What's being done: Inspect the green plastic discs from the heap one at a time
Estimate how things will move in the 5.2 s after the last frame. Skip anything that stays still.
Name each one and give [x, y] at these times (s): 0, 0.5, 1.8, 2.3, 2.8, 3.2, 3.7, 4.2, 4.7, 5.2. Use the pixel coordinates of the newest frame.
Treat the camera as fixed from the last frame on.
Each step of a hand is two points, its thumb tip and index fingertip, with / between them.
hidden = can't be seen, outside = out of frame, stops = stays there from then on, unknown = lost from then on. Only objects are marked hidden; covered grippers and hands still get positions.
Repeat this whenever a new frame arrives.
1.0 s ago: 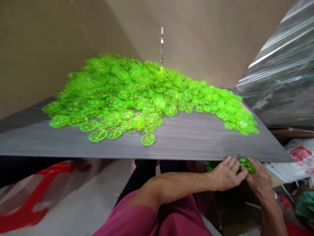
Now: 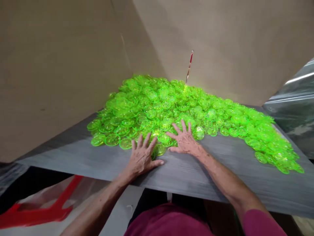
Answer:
left hand: [163, 161]/[156, 138] [186, 156]/[186, 136] [187, 133]/[181, 122] [126, 131]/[114, 126] [160, 136]/[157, 128] [152, 138]/[153, 134] [150, 143]/[151, 139] [161, 142]/[161, 136] [178, 149]/[180, 147] [174, 144]/[179, 145]
right hand: [168, 151]/[166, 132] [196, 145]/[194, 134] [205, 138]/[209, 131] [176, 165]/[174, 149] [192, 140]/[189, 134] [178, 159]/[176, 153] [182, 150]/[182, 149] [183, 152]/[179, 152] [192, 142]/[188, 142] [193, 141]/[188, 140]

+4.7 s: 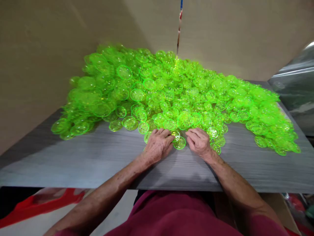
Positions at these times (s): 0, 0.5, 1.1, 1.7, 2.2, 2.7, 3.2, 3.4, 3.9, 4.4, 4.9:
green plastic disc: [179, 143] [179, 143] [179, 143] [181, 145] [184, 144] [184, 150] [195, 145] [201, 146] [200, 160] [199, 149] [195, 134]
green plastic disc: hidden hidden hidden hidden hidden hidden [185, 152] [185, 152] [186, 150] [188, 150] [181, 136]
left hand: [172, 142]/[174, 139] [167, 139]/[172, 138] [165, 135]/[170, 136] [150, 123]/[155, 123] [159, 140]/[159, 134] [169, 144]/[173, 133] [194, 147]/[195, 132] [193, 154]/[193, 134] [183, 155]/[187, 145] [188, 158]/[194, 142] [182, 143]/[186, 126]
right hand: [188, 135]/[183, 134] [189, 134]/[183, 133] [190, 134]/[185, 134] [178, 154]/[180, 144] [181, 147]/[181, 138] [182, 157]/[178, 145] [196, 141]/[193, 137] [201, 140]/[200, 141] [197, 166]/[195, 158] [201, 151]/[199, 140] [201, 135]/[195, 125]

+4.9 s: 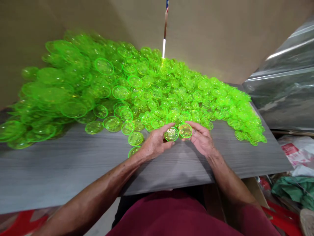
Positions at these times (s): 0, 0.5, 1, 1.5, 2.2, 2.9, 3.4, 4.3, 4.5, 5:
green plastic disc: [185, 130] [180, 135] [179, 135] [177, 135] stops
left hand: [172, 142]/[176, 124] [177, 142]/[177, 128] stops
right hand: [191, 131]/[184, 123] [186, 138]/[179, 128] [179, 142]/[178, 129] [179, 143]/[178, 131] [179, 143]/[177, 131] [178, 143]/[176, 132] [178, 144]/[176, 132] [179, 144]/[177, 133] [178, 144]/[177, 133] [177, 144]/[175, 133]

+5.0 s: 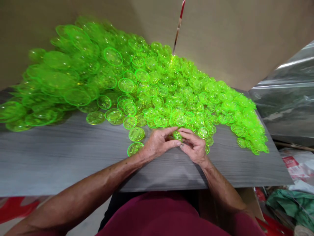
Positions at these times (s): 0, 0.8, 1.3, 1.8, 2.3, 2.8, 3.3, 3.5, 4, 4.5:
left hand: [180, 142]/[180, 131] [181, 143]/[179, 133] [179, 134]/[181, 133] [181, 137]/[178, 132] [179, 135]/[180, 129] [180, 137]/[181, 131] [180, 138]/[182, 132] [179, 136]/[182, 132] [177, 137]/[181, 131] [180, 138]/[182, 132]
right hand: [179, 145]/[178, 133] [181, 144]/[176, 132] [182, 140]/[180, 129] [176, 148]/[180, 129] [180, 146]/[183, 129] [176, 148]/[179, 132] stops

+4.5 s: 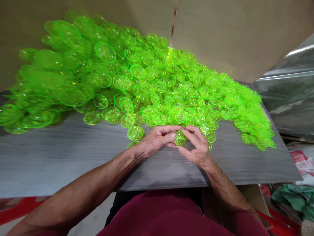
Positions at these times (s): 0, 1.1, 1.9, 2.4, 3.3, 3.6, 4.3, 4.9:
left hand: [179, 136]/[182, 129] [179, 136]/[183, 130] [180, 136]/[178, 132] [181, 139]/[181, 130] [179, 134]/[177, 132] [180, 131]/[178, 137] [180, 144]/[184, 136] [179, 141]/[183, 134]
right hand: [178, 144]/[181, 129] [177, 145]/[181, 129] [177, 145]/[178, 128] [179, 139]/[180, 126] [176, 146]/[174, 135] [176, 147]/[175, 137] [180, 146]/[179, 136] [180, 140]/[177, 139]

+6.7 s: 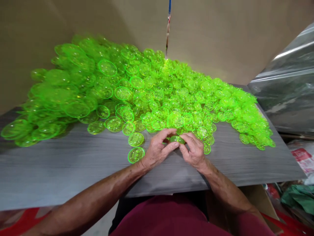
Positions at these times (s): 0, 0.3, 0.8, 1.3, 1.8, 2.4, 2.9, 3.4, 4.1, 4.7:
green plastic disc: [177, 140] [176, 138] [177, 140] [180, 150] [195, 158] [195, 163] [193, 167] [193, 167] [193, 167] [196, 167]
left hand: [178, 142]/[178, 134] [178, 141]/[177, 133] [177, 141]/[176, 133] [180, 147]/[180, 132] [174, 134]/[174, 127] [176, 138]/[177, 135] [176, 136]/[177, 135] [179, 142]/[179, 141] stops
right hand: [180, 143]/[177, 136] [179, 143]/[175, 136] [177, 147]/[176, 140] [178, 151]/[173, 139] [194, 162]/[189, 151] [192, 168]/[188, 157] [198, 149]/[191, 140] [192, 148]/[186, 139] [192, 146]/[186, 139] [193, 170]/[189, 157]

